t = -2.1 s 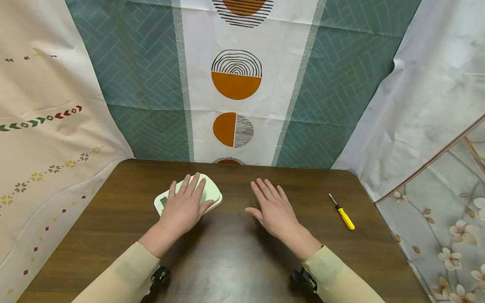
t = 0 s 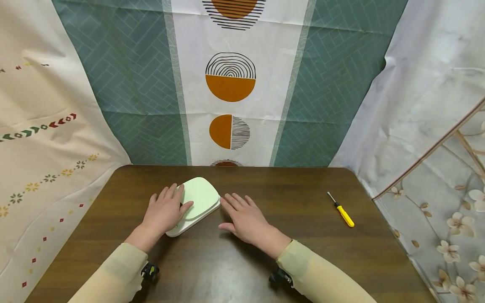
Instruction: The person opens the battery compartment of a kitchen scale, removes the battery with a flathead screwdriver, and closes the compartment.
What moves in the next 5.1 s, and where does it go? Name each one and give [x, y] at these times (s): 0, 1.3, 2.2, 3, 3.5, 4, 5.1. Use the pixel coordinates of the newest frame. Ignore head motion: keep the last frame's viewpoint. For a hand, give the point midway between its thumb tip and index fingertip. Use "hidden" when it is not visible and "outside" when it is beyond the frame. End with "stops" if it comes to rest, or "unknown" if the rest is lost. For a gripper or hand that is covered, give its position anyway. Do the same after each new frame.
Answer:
pale green kitchen scale: [188, 205] [190, 203] [190, 205] [187, 207] [189, 211] [204, 213] [227, 214]
left hand: [184, 195] [184, 194] [187, 195] [182, 199] [185, 203] [196, 206] [219, 215]
right hand: [217, 213] [211, 216] [213, 214] [208, 214] [208, 212] [219, 205] [240, 206]

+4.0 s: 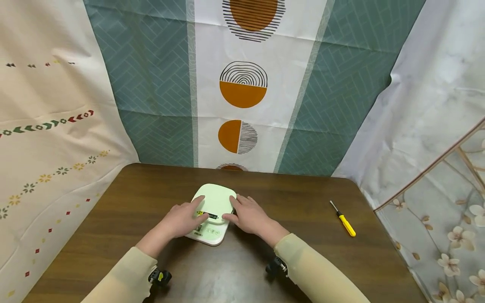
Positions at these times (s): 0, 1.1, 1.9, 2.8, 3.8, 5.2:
pale green kitchen scale: [211, 214] [234, 215] [241, 215] [241, 215] [242, 215] [246, 197]
left hand: [203, 207] [225, 216] [228, 212] [226, 205] [228, 203] [226, 187]
right hand: [225, 207] [245, 209] [253, 213] [253, 206] [255, 203] [265, 189]

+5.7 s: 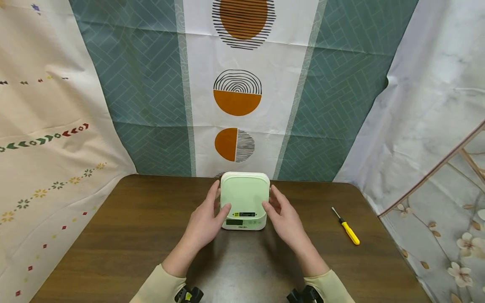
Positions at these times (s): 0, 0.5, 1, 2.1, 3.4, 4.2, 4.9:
left hand: [222, 193] [225, 192] [227, 196] [226, 209] [225, 214] [226, 208] [226, 216]
right hand: [265, 194] [265, 193] [266, 196] [258, 213] [251, 229] [241, 243] [252, 238]

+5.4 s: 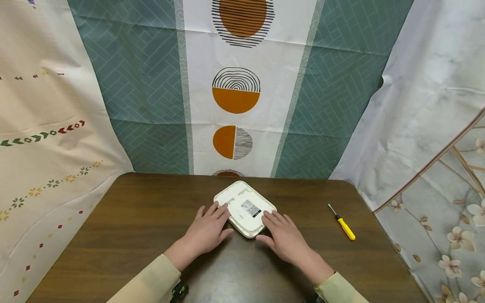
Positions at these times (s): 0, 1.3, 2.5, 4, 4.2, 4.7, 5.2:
small white battery cover: [242, 215] [249, 220] stops
left hand: [228, 223] [237, 239] [232, 224] [227, 220] stops
right hand: [257, 228] [260, 219] [254, 218] [250, 225] [252, 226] [251, 226] [247, 223]

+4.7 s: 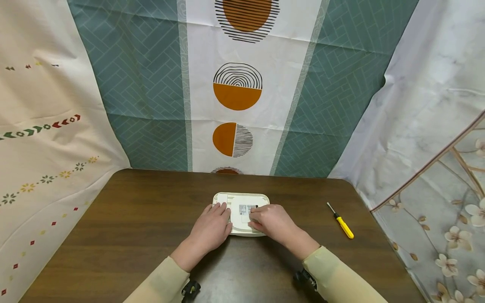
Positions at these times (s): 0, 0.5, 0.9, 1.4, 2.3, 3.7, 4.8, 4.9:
small white battery cover: [249, 220] [249, 219] [249, 219] [249, 220] [250, 220] [263, 209] [288, 202] [290, 202]
right hand: [251, 224] [247, 222] [249, 223] [249, 223] [249, 224] [260, 213] [287, 204] [289, 204]

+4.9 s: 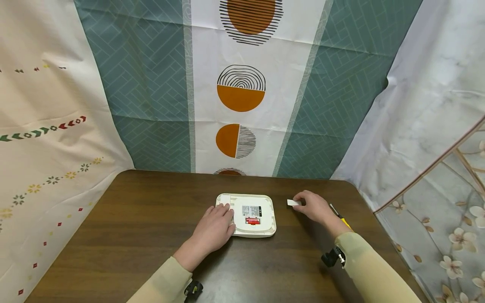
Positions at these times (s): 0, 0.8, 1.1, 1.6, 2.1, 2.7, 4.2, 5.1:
yellow-handled screwdriver: [344, 222] [344, 222] [344, 222] hidden hidden [343, 222] [339, 214] [311, 207]
right hand: [292, 205] [295, 206] [295, 206] [303, 202] [319, 209] [335, 217] [344, 220] [315, 212]

